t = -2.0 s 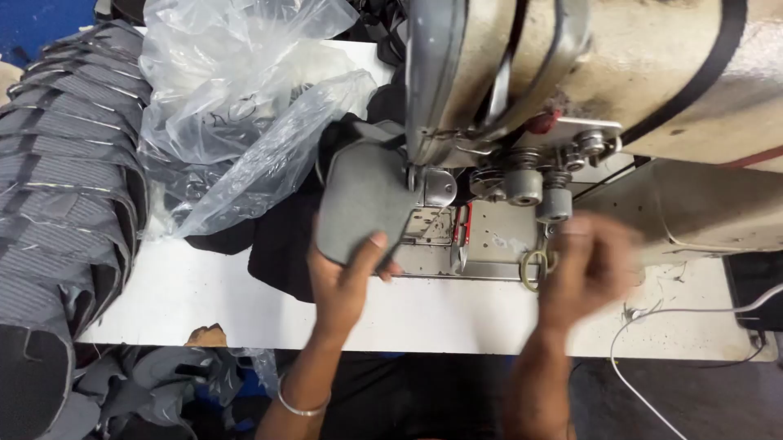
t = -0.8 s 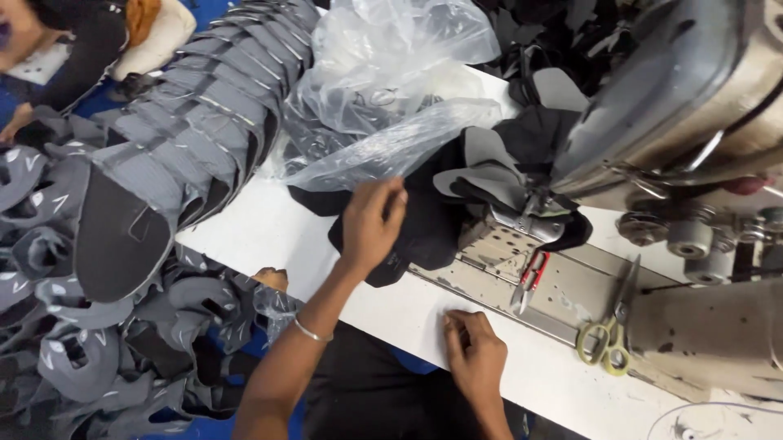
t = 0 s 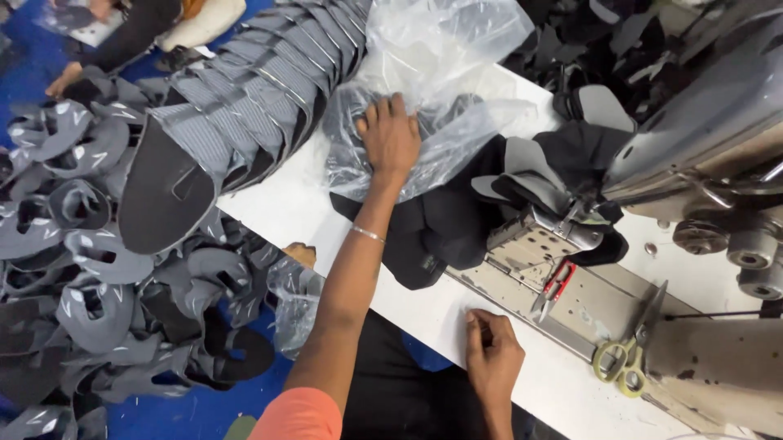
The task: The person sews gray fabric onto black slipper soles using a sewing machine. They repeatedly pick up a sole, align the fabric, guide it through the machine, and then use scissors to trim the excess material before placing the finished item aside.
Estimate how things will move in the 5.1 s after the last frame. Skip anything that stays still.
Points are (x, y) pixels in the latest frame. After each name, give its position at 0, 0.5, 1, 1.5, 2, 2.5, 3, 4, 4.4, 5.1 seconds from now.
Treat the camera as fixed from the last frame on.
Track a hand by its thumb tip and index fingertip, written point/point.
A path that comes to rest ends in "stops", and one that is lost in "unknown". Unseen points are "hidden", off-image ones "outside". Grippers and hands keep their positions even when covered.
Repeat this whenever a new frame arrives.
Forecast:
clear plastic bag of fabric pieces: (422, 104) (417, 98) (414, 108) (439, 123) stops
gray ribbed shoe upper: (177, 165) (177, 165) (177, 165) (177, 165) (177, 165) (173, 163) (327, 212) (434, 262) (484, 328) (499, 333)
pile of black fabric pieces: (428, 235) (428, 235) (428, 235) (463, 248) (430, 215) (416, 216) stops
left hand: (414, 116)/(396, 98) (351, 89)/(356, 84) (350, 88)/(351, 80) (482, 254)/(477, 212) (425, 209)/(427, 171) (188, 151)/(177, 155) (256, 209)/(262, 187) (437, 351)/(431, 288) (477, 396)/(488, 365) (496, 391)/(501, 379)
right hand: (471, 318)/(475, 313) (475, 321)/(479, 315) (480, 324)/(483, 318) (479, 323)/(483, 318) (480, 328)/(481, 318) (470, 324)/(474, 319) (480, 320)/(483, 316) (496, 335)/(493, 317) (561, 359)/(530, 336) (560, 398)/(560, 333)

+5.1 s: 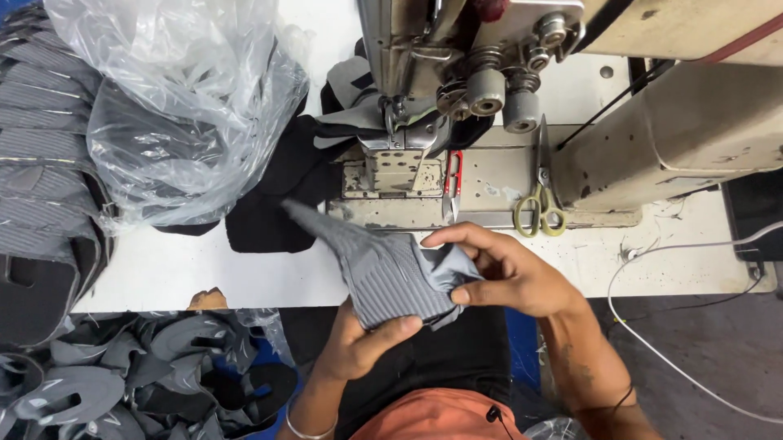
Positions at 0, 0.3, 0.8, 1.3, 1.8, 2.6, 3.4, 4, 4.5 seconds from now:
gray ribbed shoe upper: (385, 271) (374, 275) (336, 294) (341, 288) (364, 272) (373, 274) (358, 292) (325, 283) (327, 272)
left hand: (409, 323)/(414, 308) (412, 305)/(414, 296) (395, 308)/(388, 286) (384, 306)/(383, 291) (387, 293)/(390, 284) (396, 288)/(398, 291) (389, 303)/(386, 288) (381, 303)/(367, 289) (369, 284)/(364, 275)
right hand: (455, 300)/(429, 242) (436, 278)/(422, 234) (378, 330)/(365, 298) (402, 326)/(395, 292) (426, 284)/(434, 251) (420, 266)/(425, 246) (399, 301)/(397, 257) (376, 357)/(362, 312) (397, 272)/(397, 257)

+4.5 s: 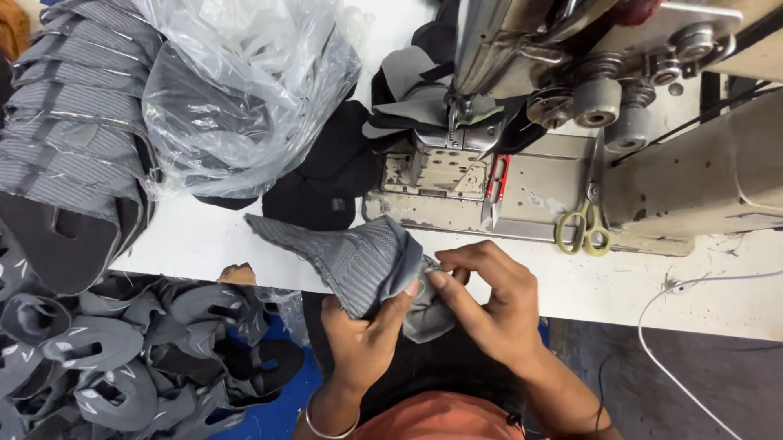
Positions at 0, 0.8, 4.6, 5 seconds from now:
gray ribbed shoe upper: (367, 263) (375, 262) (391, 149) (385, 149)
left hand: (413, 283)/(409, 272) (406, 286)/(402, 291) (443, 126)/(457, 47) (437, 130)/(432, 28)
right hand: (442, 273)/(445, 257) (452, 275)/(436, 274) unknown

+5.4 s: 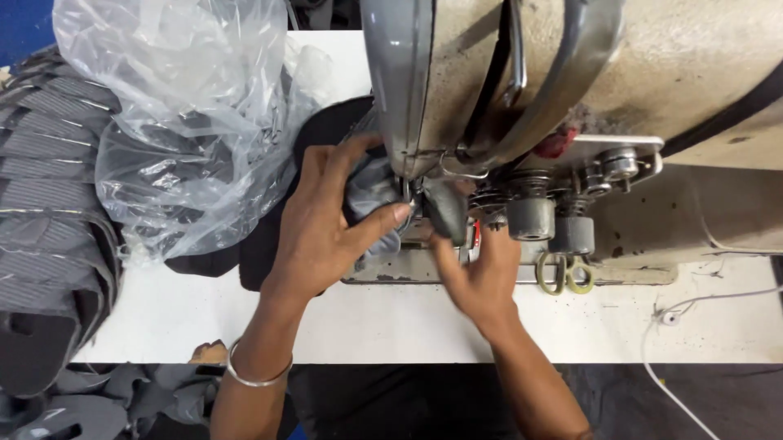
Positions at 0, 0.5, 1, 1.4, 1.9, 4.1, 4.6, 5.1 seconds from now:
gray ribbed shoe upper: (373, 196) (366, 194) (367, 190) (365, 189) (364, 187) (357, 187) (354, 200) (292, 249)
chain of gray and black fabric pads: (447, 208) (445, 202) (444, 213) (444, 213) (441, 198) hidden (352, 211) (352, 211)
left hand: (405, 215)/(358, 132) (398, 218)/(370, 150) (402, 213)/(378, 142) (401, 213)/(374, 146) (397, 205)/(367, 142) (379, 191)/(342, 146) (388, 218)/(340, 165) (317, 244)/(258, 204)
right hand: (431, 234)/(463, 194) (464, 216)/(470, 196) (761, 261)/(746, 278) (548, 272)/(620, 239) (446, 216)/(449, 201) unknown

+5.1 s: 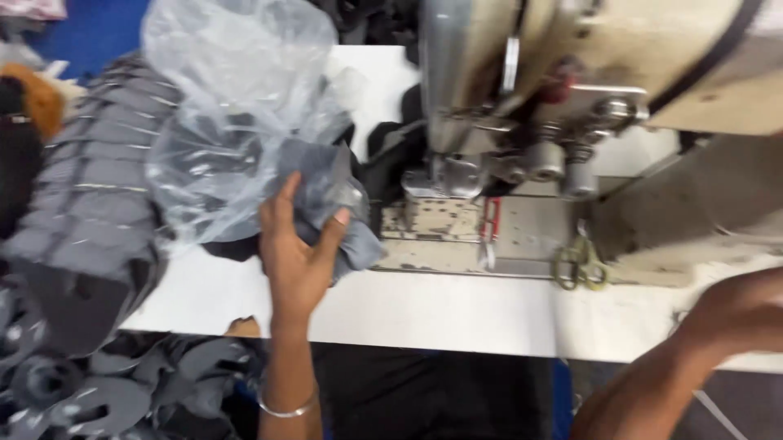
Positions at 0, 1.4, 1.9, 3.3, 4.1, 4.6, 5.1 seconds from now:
gray ribbed shoe upper: (324, 202) (356, 271) (356, 271) (356, 271) (356, 271) (305, 252) (334, 241)
yellow-handled scissors: (579, 254) (533, 289) (417, 331) (442, 312) (556, 278) (513, 255) (556, 250)
chain of gray and black fabric pads: (394, 153) (394, 153) (344, 171) (350, 155) (384, 141) stops
left hand: (341, 213)/(293, 177) (381, 213)/(347, 161) (327, 203)/(320, 190) (326, 165)/(316, 144) (327, 183)/(308, 156) (339, 283)/(309, 249) (321, 274)/(301, 248)
right hand: (734, 283)/(731, 266) (526, 298)/(527, 281) (430, 372)/(406, 320) (441, 333)/(441, 279) (543, 301)/(567, 280) (517, 278)/(538, 258) (543, 221)/(561, 196)

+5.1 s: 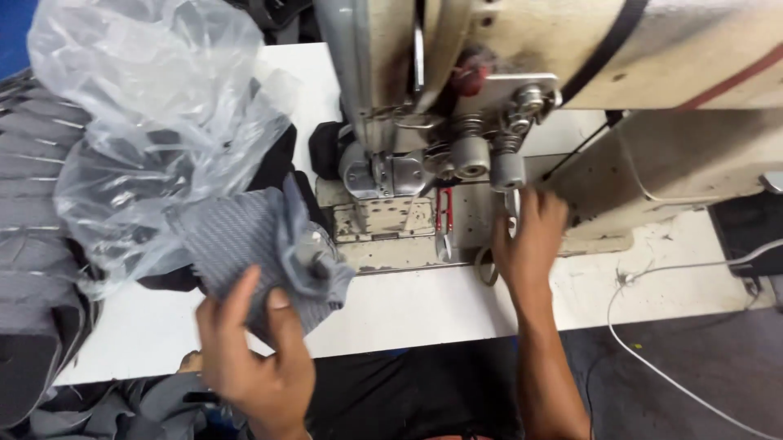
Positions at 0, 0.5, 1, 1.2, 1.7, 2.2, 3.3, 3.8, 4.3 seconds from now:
gray ribbed shoe upper: (257, 254) (286, 252) (298, 251) (291, 255) (278, 263) (31, 188) (131, 205) (176, 182) (269, 126)
yellow-handled scissors: (504, 238) (475, 258) (475, 258) (475, 258) hidden hidden hidden hidden hidden
chain of gray and black fabric pads: (333, 149) (333, 149) (562, 178) (516, 239) (470, 247) (475, 252) (477, 244) (485, 240) (479, 244)
left hand: (277, 289)/(251, 264) (323, 288)/(312, 267) (328, 289)/(317, 269) (330, 285)/(319, 265) (333, 292)/(320, 270) (226, 188)/(192, 133) (196, 254)/(180, 242) (237, 222)/(242, 177) (321, 157)/(313, 118)
right hand: (503, 211)/(517, 185) (522, 105)/(519, 102) (593, 191)/(609, 148) (596, 318)/(600, 296) (506, 291)/(515, 284) (471, 280)/(492, 277) stops

